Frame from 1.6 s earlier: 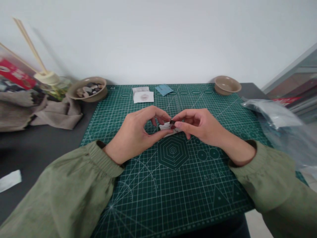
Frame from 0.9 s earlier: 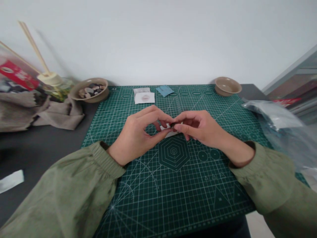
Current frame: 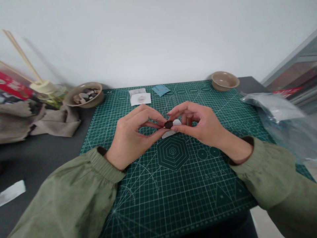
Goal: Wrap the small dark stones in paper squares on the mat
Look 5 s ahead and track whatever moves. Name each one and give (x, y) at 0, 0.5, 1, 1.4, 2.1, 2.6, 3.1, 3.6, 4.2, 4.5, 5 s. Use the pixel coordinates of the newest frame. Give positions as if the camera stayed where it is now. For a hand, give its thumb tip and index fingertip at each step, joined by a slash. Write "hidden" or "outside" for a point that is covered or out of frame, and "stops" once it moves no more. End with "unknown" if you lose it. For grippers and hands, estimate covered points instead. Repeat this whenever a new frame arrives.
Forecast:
right hand: (171, 131)/(169, 116) (179, 119)/(172, 113) (174, 125)/(173, 118) (169, 133)/(168, 124) (170, 124)/(166, 122) (171, 125)/(169, 123) stops

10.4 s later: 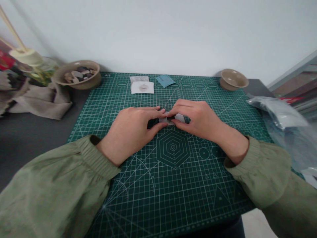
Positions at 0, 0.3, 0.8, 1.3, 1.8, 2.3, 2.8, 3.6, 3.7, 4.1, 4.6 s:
small dark stone: (171, 118) (171, 118) (172, 118) (176, 111) (170, 111) (172, 113) (171, 112) (173, 115) stops
smudged white paper square: (170, 121) (170, 121) (172, 121) (172, 117) (176, 113) (176, 113) (176, 113) (170, 119) stops
left hand: (167, 124)/(168, 116) (167, 124)/(168, 117) (168, 124)/(168, 116) (171, 124)/(171, 111) (171, 117)/(171, 109) (170, 120)/(171, 114) (169, 120)/(170, 112) (166, 123)/(170, 114) (166, 123)/(170, 114) (169, 124)/(171, 118) (171, 124)/(172, 119)
right hand: (177, 120)/(171, 119) (176, 121)/(171, 119) (176, 119)/(171, 117) (178, 115)/(178, 109) (179, 116)/(176, 104) (179, 119)/(175, 110) (186, 112)/(178, 106) (175, 118)/(171, 115) (176, 117)/(172, 115) (177, 118)/(174, 116) (177, 119)/(174, 117)

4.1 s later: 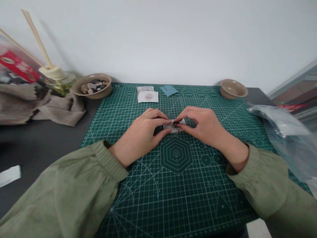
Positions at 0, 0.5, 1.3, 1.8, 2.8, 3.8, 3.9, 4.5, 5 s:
left hand: (172, 131)/(174, 125) (173, 131)/(174, 126) (172, 130)/(175, 124) (173, 130)/(175, 124) (172, 131)/(174, 124) (171, 131)/(175, 123) (171, 130)/(174, 123) (177, 129)/(175, 117) (177, 128)/(171, 117)

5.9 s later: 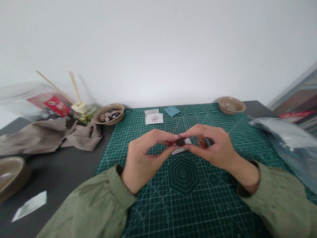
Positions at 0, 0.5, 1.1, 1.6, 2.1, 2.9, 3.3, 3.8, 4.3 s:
small dark stone: (180, 142) (180, 141) (181, 139) (181, 143) (179, 144) (182, 145) (180, 144) (179, 145) (187, 144)
right hand: (184, 147)/(181, 137) (185, 147)/(183, 138) (182, 142)/(180, 137) (184, 144)/(181, 143) (183, 145)/(180, 143) stops

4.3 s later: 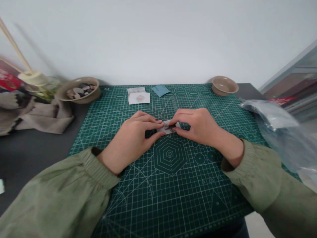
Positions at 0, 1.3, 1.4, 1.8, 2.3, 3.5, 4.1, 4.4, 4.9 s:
small dark stone: (172, 126) (163, 127) (167, 126) (168, 126) (170, 126) (161, 123) (162, 120) (162, 120) (164, 122)
smudged white paper square: (168, 128) (165, 129) (165, 128) (167, 129) (166, 128) (161, 128) stops
left hand: (165, 134)/(165, 125) (163, 133)/(164, 125) (164, 133)/(164, 124) (164, 134)/(165, 125) (165, 133)/(164, 126) (165, 128)/(161, 121) (160, 125)/(159, 118) (158, 127)/(160, 120) (158, 128)/(161, 120)
right hand: (170, 127)/(166, 126) (168, 129)/(163, 127) (168, 129)/(164, 127) (169, 127)/(164, 125) (169, 129)/(165, 127) (168, 123)/(164, 117) (166, 124)/(163, 117) (167, 126)/(164, 115) (167, 127)/(165, 119)

